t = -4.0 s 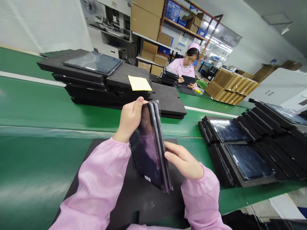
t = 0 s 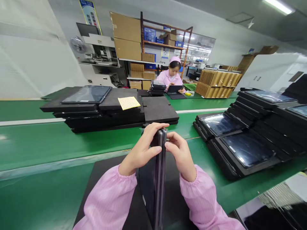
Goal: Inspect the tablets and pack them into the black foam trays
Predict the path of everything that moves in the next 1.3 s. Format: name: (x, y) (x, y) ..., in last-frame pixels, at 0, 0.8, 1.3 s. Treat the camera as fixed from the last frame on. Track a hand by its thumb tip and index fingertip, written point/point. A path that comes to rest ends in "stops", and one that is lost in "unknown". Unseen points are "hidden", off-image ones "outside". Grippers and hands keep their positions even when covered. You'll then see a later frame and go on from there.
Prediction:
left hand: (164, 144)/(167, 128) (163, 150)/(164, 131) (158, 155)/(162, 131)
right hand: (162, 144)/(163, 141) (160, 146)/(160, 139) (156, 157)/(155, 139)

